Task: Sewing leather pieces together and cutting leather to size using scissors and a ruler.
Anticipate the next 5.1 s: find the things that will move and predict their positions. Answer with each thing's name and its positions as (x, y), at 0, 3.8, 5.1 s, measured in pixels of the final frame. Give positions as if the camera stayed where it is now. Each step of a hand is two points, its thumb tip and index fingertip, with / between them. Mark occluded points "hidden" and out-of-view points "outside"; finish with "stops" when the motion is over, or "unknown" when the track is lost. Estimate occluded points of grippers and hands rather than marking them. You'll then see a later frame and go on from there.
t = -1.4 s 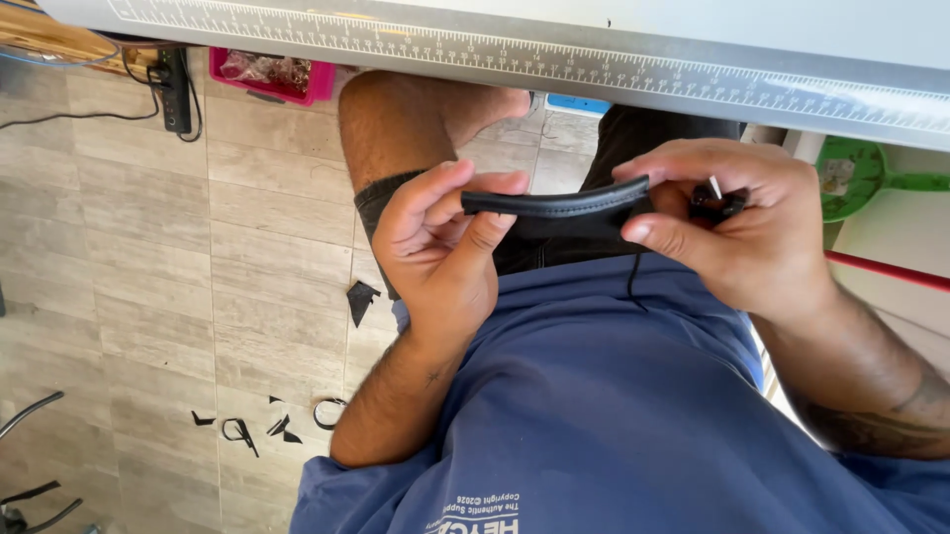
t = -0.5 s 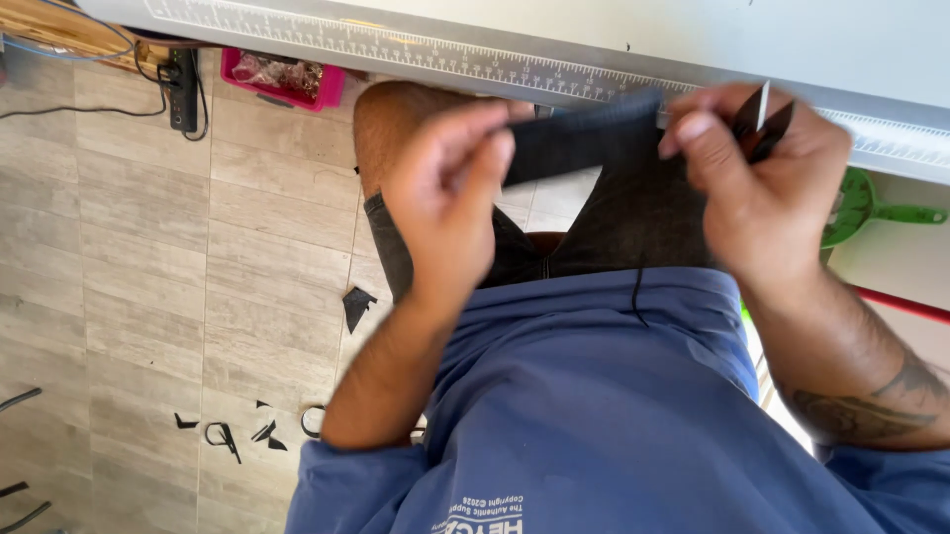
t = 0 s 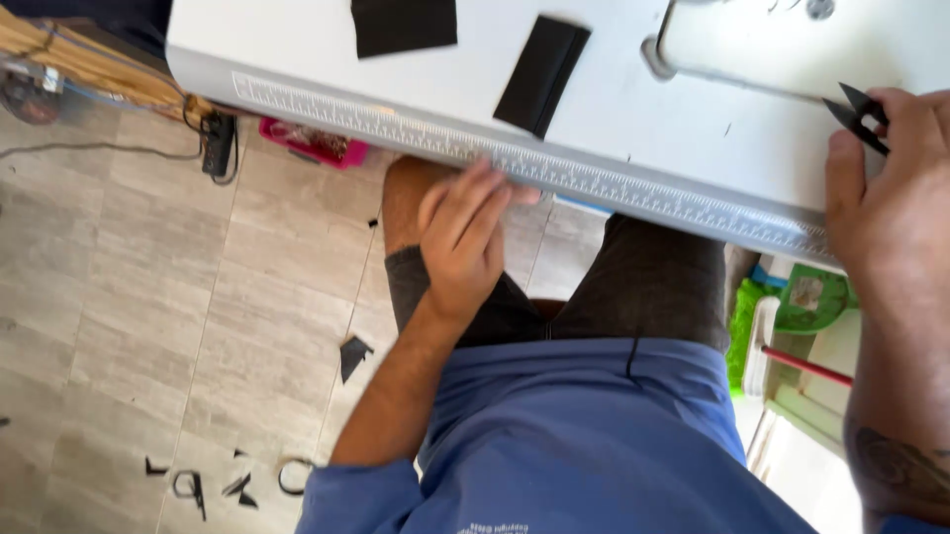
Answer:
stitched black leather piece: (542, 76) hidden outside
left hand: (487, 201)/(511, 189) outside outside

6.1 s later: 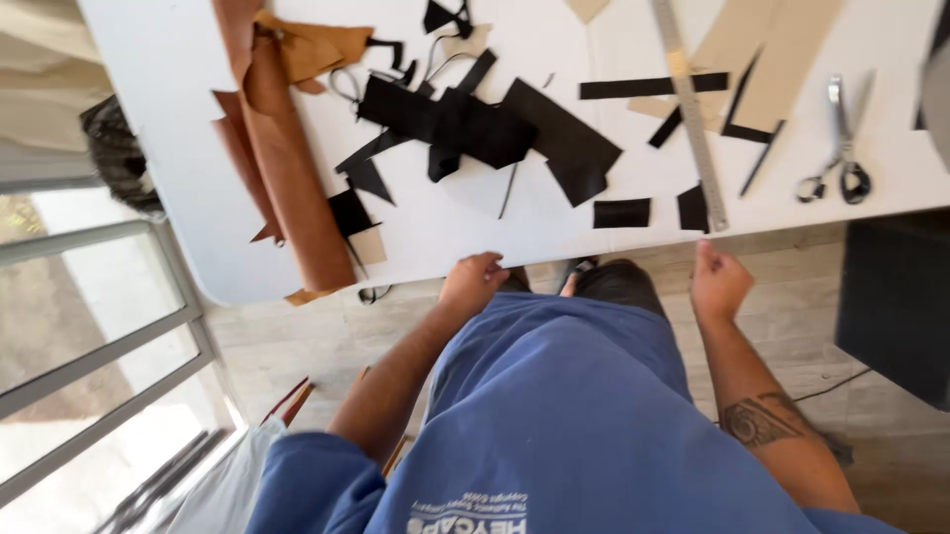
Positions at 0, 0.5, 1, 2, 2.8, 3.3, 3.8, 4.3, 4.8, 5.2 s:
small black leather trapezoid: (692, 208) (692, 208) (692, 208) hidden (566, 238) (553, 217) stops
large curved black leather offcut: (457, 131) (459, 127) (440, 119) stops
folded black leather piece: (392, 104) (392, 104) (431, 81) (429, 111) stops
thin black leather sliver: (506, 191) (506, 191) (506, 191) (506, 191) (506, 191) (506, 191) (491, 204) hidden hidden hidden
left hand: (505, 274)/(500, 257) (478, 150)/(473, 158) (417, 133)/(422, 129) (562, 241)/(553, 231) (551, 230)/(555, 228) (534, 242)/(525, 214) (508, 263)/(511, 231) (460, 334)/(462, 321) (482, 277)/(474, 264) (440, 158)/(401, 131)
right hand: (700, 239)/(703, 263) (715, 265)/(719, 277) (734, 250)/(736, 248) (617, 232)/(626, 226) (595, 235)/(594, 240) (651, 216)/(671, 231) (678, 245)/(695, 257) (664, 242)/(673, 243) (659, 233)/(668, 234) (688, 246)/(694, 254)

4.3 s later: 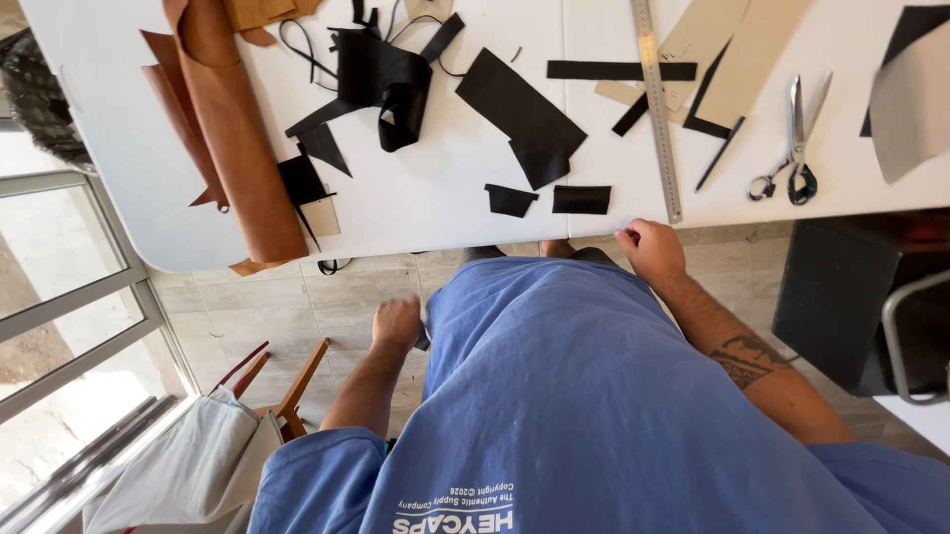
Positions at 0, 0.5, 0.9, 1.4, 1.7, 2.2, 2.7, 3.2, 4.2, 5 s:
large curved black leather offcut: (393, 89) (393, 89) (393, 89) (425, 124) (424, 169) (401, 156) (480, 106) (481, 116) (446, 213) (412, 210)
left hand: (413, 312)/(416, 298) (436, 256)/(429, 243) (396, 129)/(354, 96) (408, 157)/(401, 148) (392, 179)/(381, 163) (362, 181)/(349, 125) (466, 205)/(466, 186) (467, 148)/(447, 119) (441, 216)/(462, 220) (412, 187)/(404, 178)
right hand: (618, 234)/(627, 236) (614, 225)/(623, 227) (640, 240)/(646, 249) (615, 245)/(617, 242) (545, 211)/(548, 188) (474, 228)/(458, 198) (568, 203)/(565, 199) (534, 233)/(535, 224) (476, 209)/(469, 205) (467, 251)/(465, 219)

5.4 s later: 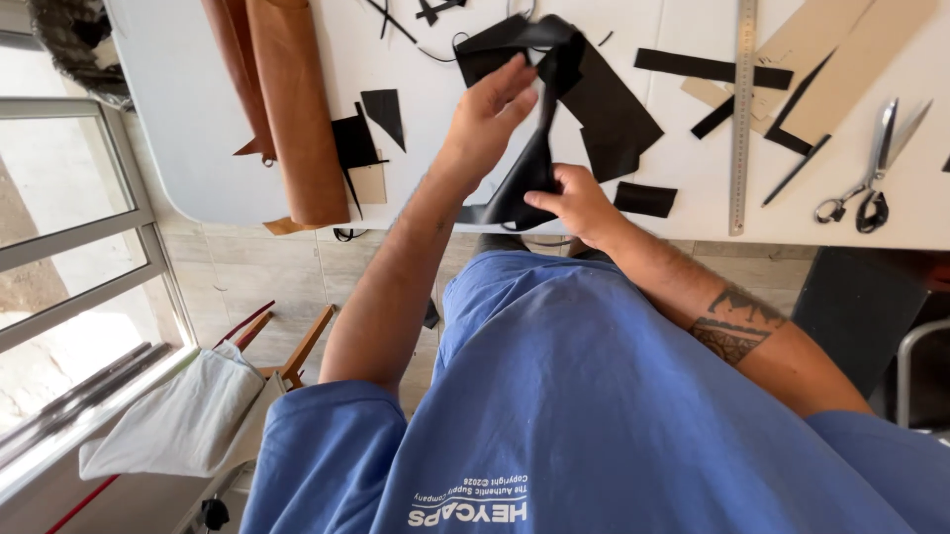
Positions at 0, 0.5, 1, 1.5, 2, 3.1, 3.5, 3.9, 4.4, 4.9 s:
large curved black leather offcut: (531, 160) (518, 142) (512, 145) (509, 160) (485, 161) (485, 161) (485, 161) (488, 149) (440, 144) (442, 151)
steel ruler: (741, 114) (741, 114) (741, 114) (741, 114) (741, 114) (739, 80) (652, 129) (647, 160) (559, 193) (533, 166)
left hand: (534, 104)/(523, 63) (539, 209)/(476, 161) (410, 135)/(409, 120) (497, 194)/(486, 164) (451, 210)/(441, 167) (520, 218)/(488, 188) (548, 203)/(510, 174) (502, 208)/(483, 177) (432, 183)/(423, 169) (419, 180)/(418, 167)
right hand: (524, 196)/(529, 191) (554, 146)/(544, 143) (560, 161)/(551, 165) (564, 184)/(561, 182) (692, 194)/(716, 173) (742, 198)/(754, 186) (688, 227)/(696, 211) (653, 258)/(672, 248) (611, 257)/(625, 250) (605, 188)/(599, 170)

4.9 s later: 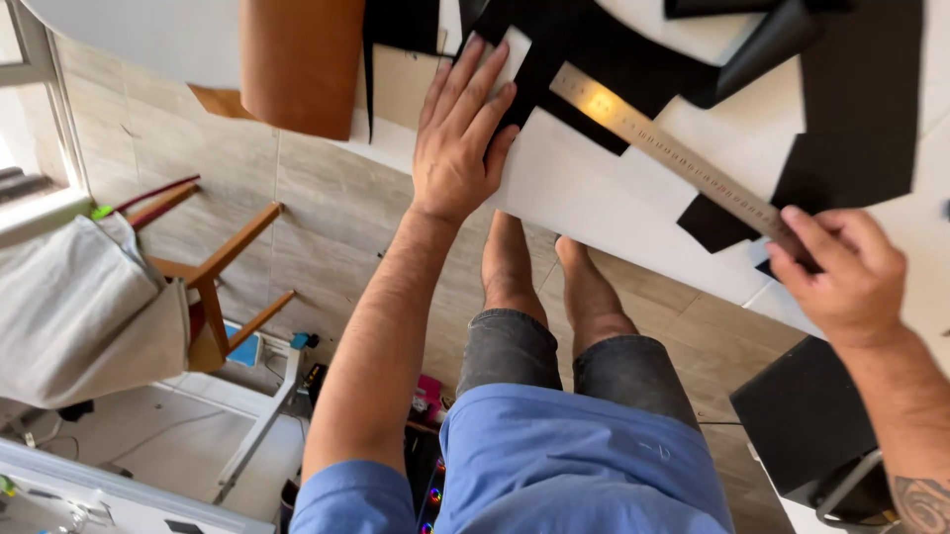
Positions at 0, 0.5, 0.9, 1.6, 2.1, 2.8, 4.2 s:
steel ruler: (683, 163) (644, 158) (642, 161) (633, 162) (630, 164) stops
left hand: (517, 127)/(517, 95) (502, 122)/(508, 93) (498, 121)/(503, 92) (500, 120)/(503, 90) (498, 123)/(502, 90) (497, 122)/(501, 89) (578, 136)/(549, 100)
right hand: (773, 240)/(789, 215) (764, 229)/(769, 203) (759, 235)/(768, 213) (748, 238)/(756, 216) (744, 239)/(747, 224) stops

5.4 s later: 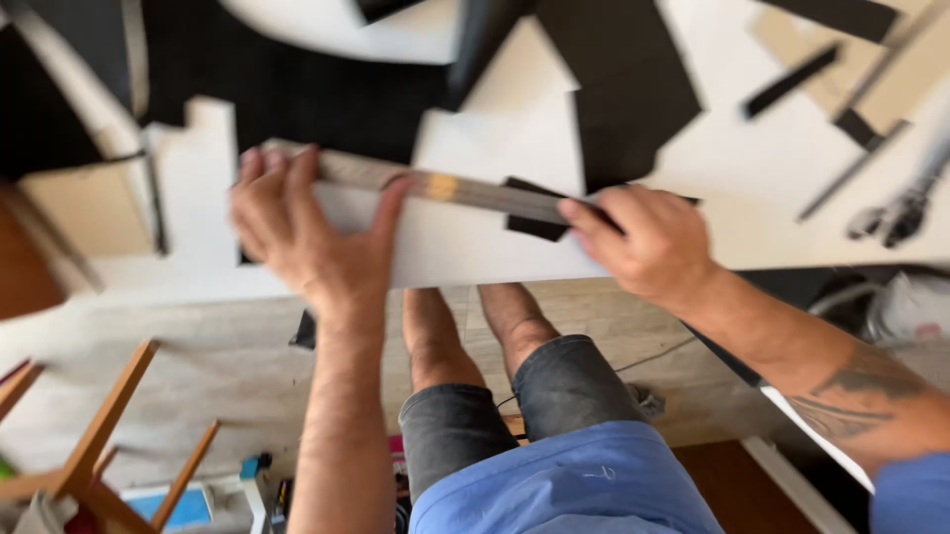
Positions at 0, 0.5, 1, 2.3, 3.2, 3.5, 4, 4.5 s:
steel ruler: (445, 188) (499, 208) (477, 203) (329, 162) (290, 163) (282, 160) (303, 168) (291, 164)
black pencil: (853, 171) (797, 173) (764, 174) (250, 168) (224, 178) (225, 172) (230, 153) (178, 108)
left hand: (407, 169)/(311, 149) (417, 182)/(321, 168) (398, 181)/(323, 178) (378, 175)/(316, 170) (353, 184)/(304, 173) (345, 188)/(301, 173) (352, 185)/(300, 175) (342, 192)/(303, 171)

